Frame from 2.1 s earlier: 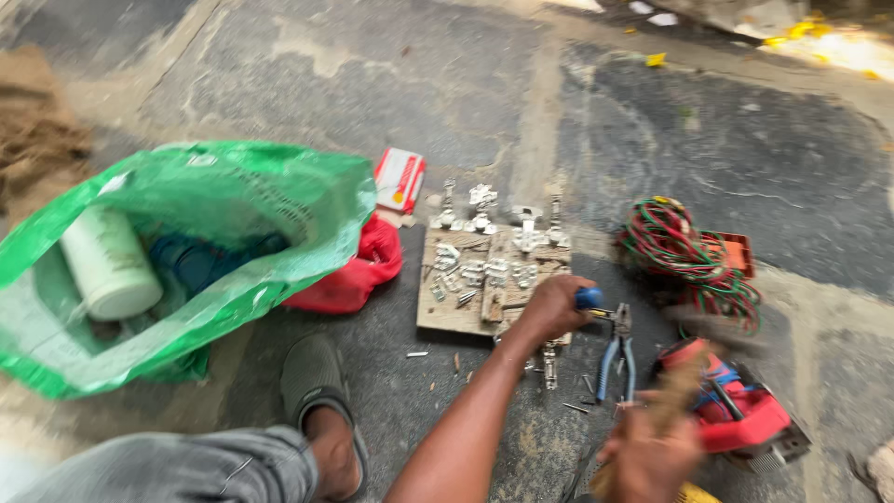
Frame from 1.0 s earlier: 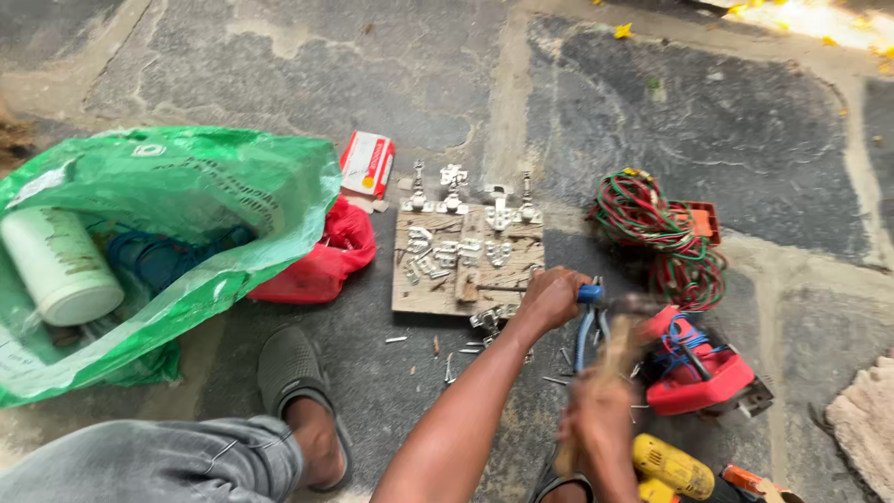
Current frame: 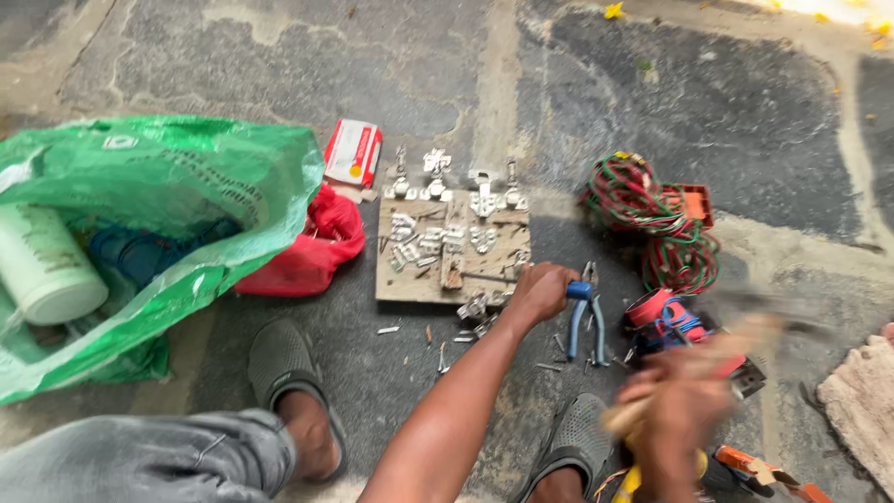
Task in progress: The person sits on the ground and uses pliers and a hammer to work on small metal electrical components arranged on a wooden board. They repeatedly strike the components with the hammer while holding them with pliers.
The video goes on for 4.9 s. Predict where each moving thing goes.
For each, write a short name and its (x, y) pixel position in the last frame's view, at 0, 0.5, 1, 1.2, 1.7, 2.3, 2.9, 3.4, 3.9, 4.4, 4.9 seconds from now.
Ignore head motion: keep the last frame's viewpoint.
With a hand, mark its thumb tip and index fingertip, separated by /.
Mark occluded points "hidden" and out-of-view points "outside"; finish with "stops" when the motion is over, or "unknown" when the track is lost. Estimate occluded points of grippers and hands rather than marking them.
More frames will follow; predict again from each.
wooden-handled ball-peen hammer: (719, 352) (731, 375) (600, 355) (597, 344) (599, 335) (601, 350) (608, 347) (608, 340) (741, 386) (710, 367) (710, 358)
blue-handled screwdriver: (573, 289) (567, 289) (565, 282) (552, 282) (308, 224) (439, 265) (457, 271) (458, 319) (576, 336) (575, 321) (576, 312)
left hand: (558, 289)/(574, 294) (550, 294)/(564, 294) (551, 285)/(561, 282) (544, 286)/(554, 279) (341, 215)/(333, 229) (456, 276)/(425, 261) (477, 287)/(449, 272) (468, 339)/(442, 328) (566, 330)/(586, 334) (564, 325)/(586, 320) (564, 313)/(579, 313)
right hand: (652, 355)/(655, 359) (650, 360)/(647, 367) (584, 358)/(582, 365) (569, 366)/(571, 365) (567, 350)/(575, 345) (567, 366)/(573, 360) (573, 363)/(577, 357) (572, 356)/(579, 345) (680, 399)/(694, 379) (654, 383)/(665, 366) (656, 378)/(666, 358)

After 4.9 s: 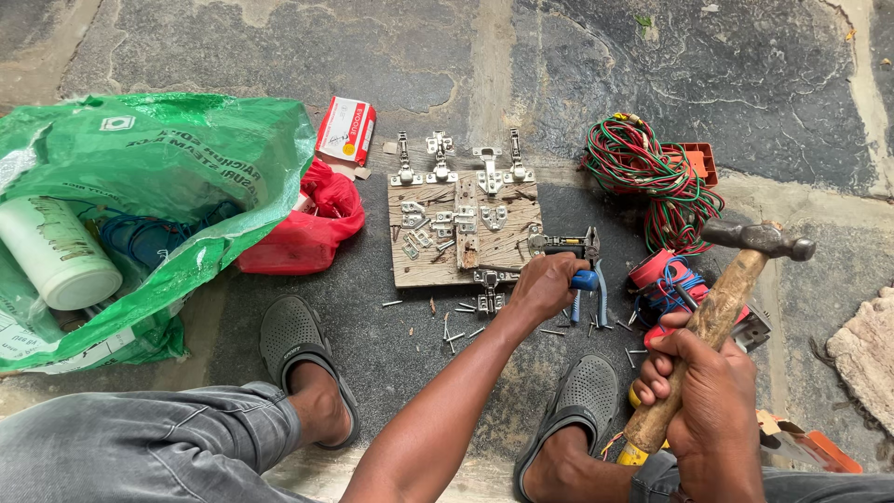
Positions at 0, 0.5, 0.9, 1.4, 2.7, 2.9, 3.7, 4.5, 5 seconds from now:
wooden-handled ball-peen hammer: (715, 316) (717, 314) (727, 315) (728, 315) (728, 313) (733, 310) (777, 325) (648, 322) (718, 321)
left hand: (567, 282)/(583, 281) (568, 277)/(581, 279) (567, 272)/(580, 275) (571, 275)/(584, 273) (581, 292)/(575, 296) (584, 286)/(580, 289) (579, 271)/(583, 272) (586, 278)/(585, 275) (578, 281)/(578, 282)
right hand: (660, 338)/(670, 318) (662, 337)/(672, 317) (671, 337)/(680, 317) (671, 336)/(680, 316) (665, 324)/(677, 308) (668, 323)/(680, 307) (700, 326)/(722, 312) (615, 331)/(625, 321) (660, 332)/(671, 319)

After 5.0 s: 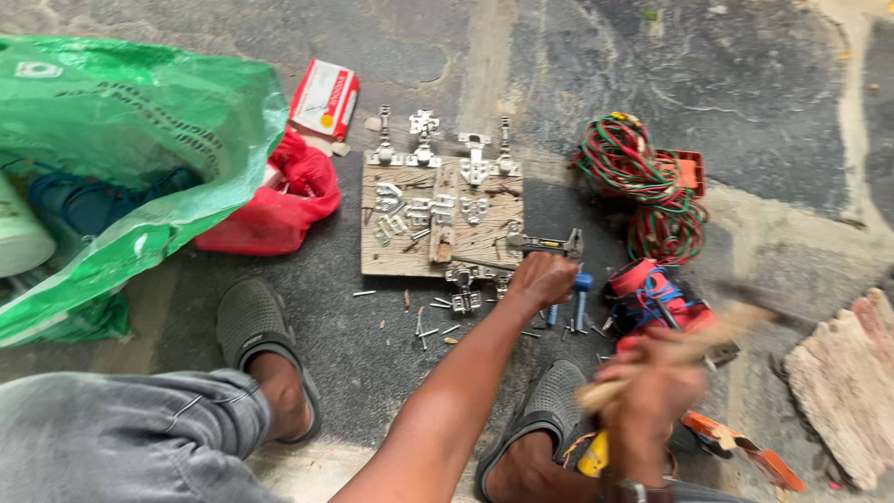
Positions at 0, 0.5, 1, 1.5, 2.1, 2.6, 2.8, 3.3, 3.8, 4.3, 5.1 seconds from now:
wooden-handled ball-peen hammer: (698, 341) (745, 362) (606, 348) (656, 327) (625, 350) (657, 364) (770, 395) (716, 397) (698, 397) (714, 391) (786, 424)
blue-handled screwdriver: (577, 281) (574, 276) (567, 278) (526, 256) (413, 246) (442, 256) (431, 185) (439, 208) (506, 259) (558, 325) (566, 286)
left hand: (561, 282)/(560, 283) (559, 279)/(558, 278) (545, 272)/(548, 275) (515, 265)/(511, 258) (431, 255)/(407, 248) (445, 273)/(437, 270) (464, 196)/(448, 213) (478, 211)/(451, 228) (524, 282)/(509, 254) (562, 318)/(547, 324) (567, 292)/(564, 294)
right hand: (640, 346)/(652, 333) (680, 339)/(679, 350) (590, 339)/(585, 342) (624, 319)/(633, 317) (592, 345)/(598, 337) (625, 362)/(624, 342) (711, 419)/(714, 375) (671, 427)/(664, 379) (659, 418)/(654, 372) (671, 411)/(668, 380) (711, 403)/(716, 379)

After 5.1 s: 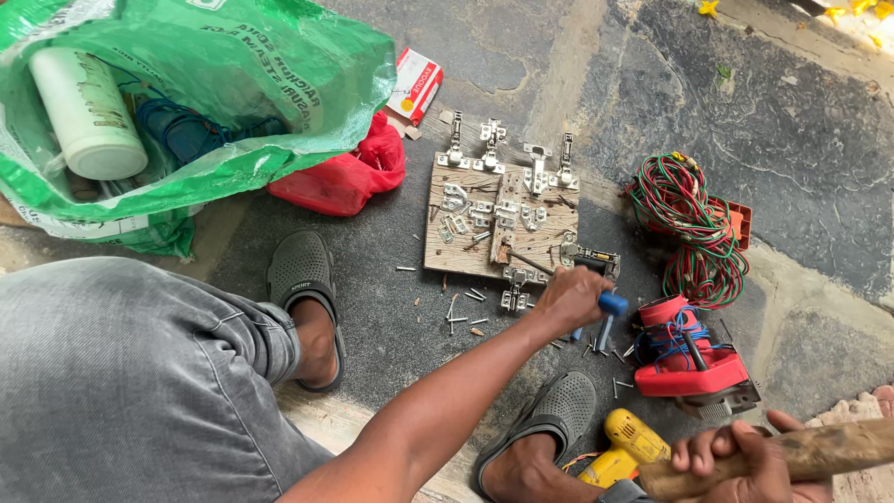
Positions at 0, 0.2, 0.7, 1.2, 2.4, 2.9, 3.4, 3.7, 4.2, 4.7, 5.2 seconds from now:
wooden-handled ball-peen hammer: (810, 454) (726, 393) (713, 389) (680, 388) (788, 401) (796, 424) (787, 429) (703, 384) (702, 378) (718, 372) (741, 375)
blue-handled screwdriver: (605, 300) (612, 287) (616, 284) (609, 290) (611, 278) (602, 278) (601, 280) (592, 285) (615, 283) (608, 287) (605, 278)
left hand: (604, 306)/(602, 308) (612, 293)/(607, 292) (625, 297)/(609, 292) (606, 297)/(603, 290) (609, 285)/(604, 281) (603, 291)/(608, 278) (594, 284)/(609, 278) (578, 284)/(596, 280) (610, 285)/(620, 272) (613, 294)/(607, 284) (615, 276)/(605, 278)
right hand: (740, 424)/(747, 404) (648, 381)/(657, 369) (616, 363)/(629, 350) (620, 361)/(628, 361) (713, 370)/(721, 379) (718, 380)/(708, 390) (727, 378)/(710, 383) (682, 361)/(669, 364) (671, 358)/(671, 364) (682, 355)/(685, 356) (699, 359)/(703, 361)

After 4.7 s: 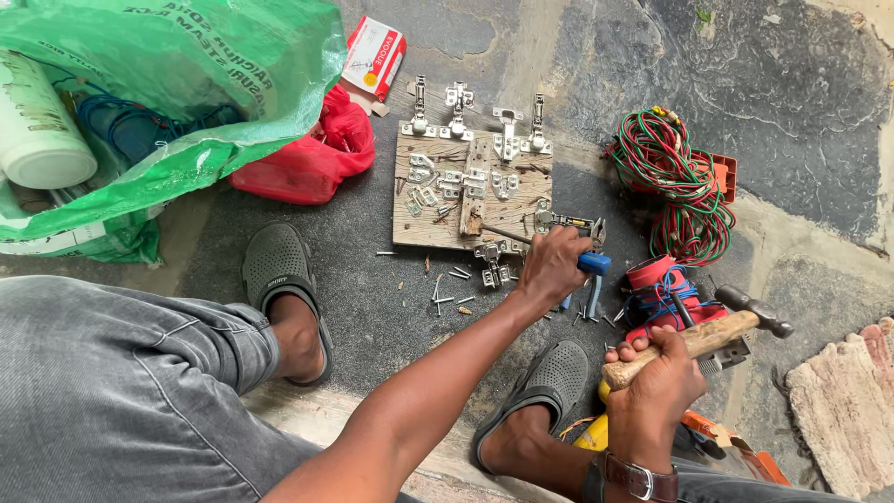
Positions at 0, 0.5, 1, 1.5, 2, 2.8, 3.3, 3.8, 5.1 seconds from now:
wooden-handled ball-peen hammer: (696, 340) (716, 342) (603, 321) (670, 321) (725, 330) (669, 330) (677, 319) (650, 324) (700, 330)
blue-handled screwdriver: (587, 260) (583, 251) (580, 225) (592, 232) (592, 228) (588, 242) (585, 247) stops
left hand: (592, 266)/(585, 257) (593, 248)/(583, 251) (595, 230)/(581, 230) (602, 235)/(588, 230) (593, 241)/(585, 227) (584, 247)/(579, 230) (592, 248)/(584, 244) (592, 256)/(581, 253) (585, 254)/(576, 245)
right hand: (659, 325)/(662, 326) (675, 328)/(679, 330) (586, 321)/(584, 324) (634, 329)/(635, 321) (674, 327)/(670, 326) (637, 324)/(637, 326) (640, 317)/(645, 314) (622, 324)/(622, 318) (655, 325)/(652, 326)

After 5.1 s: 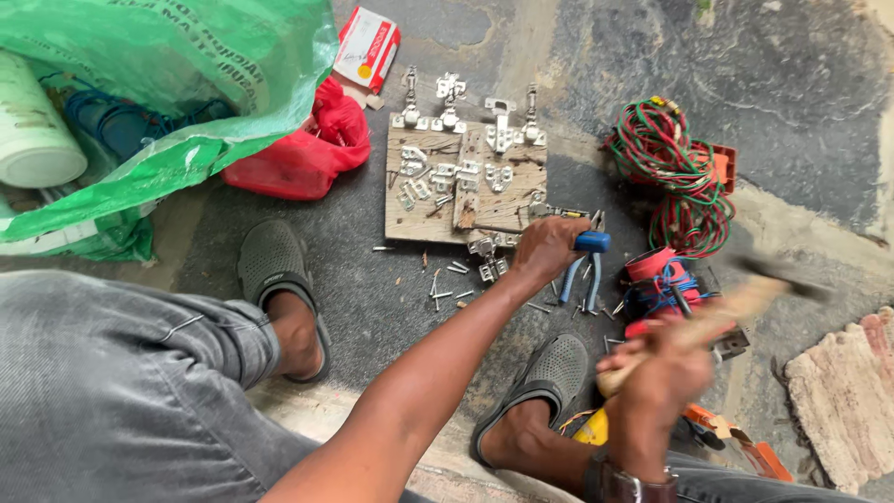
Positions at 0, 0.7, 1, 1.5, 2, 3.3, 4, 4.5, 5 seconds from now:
wooden-handled ball-peen hammer: (705, 324) (619, 324) (619, 314) (611, 321) (684, 331) (744, 323) (634, 309) (735, 350) (595, 319)
blue-handled screwdriver: (584, 242) (580, 239) (584, 245) (542, 245) (603, 261) (574, 233) (572, 239) (562, 257) (538, 175)
left hand: (589, 246)/(579, 238) (572, 248)/(592, 230) (574, 251)/(588, 241) (541, 253)/(553, 238) (588, 256)/(603, 252) (577, 218)/(572, 235) (571, 233)/(575, 236) (549, 238)/(557, 253) (540, 179)/(545, 165)
right hand: (660, 319)/(657, 319) (596, 327)/(596, 322) (596, 326)/(595, 324) (589, 324)/(588, 324) (648, 319)/(649, 325) (685, 313)/(699, 305) (625, 304)/(611, 310) (669, 329)/(664, 335) (566, 329)/(566, 320)

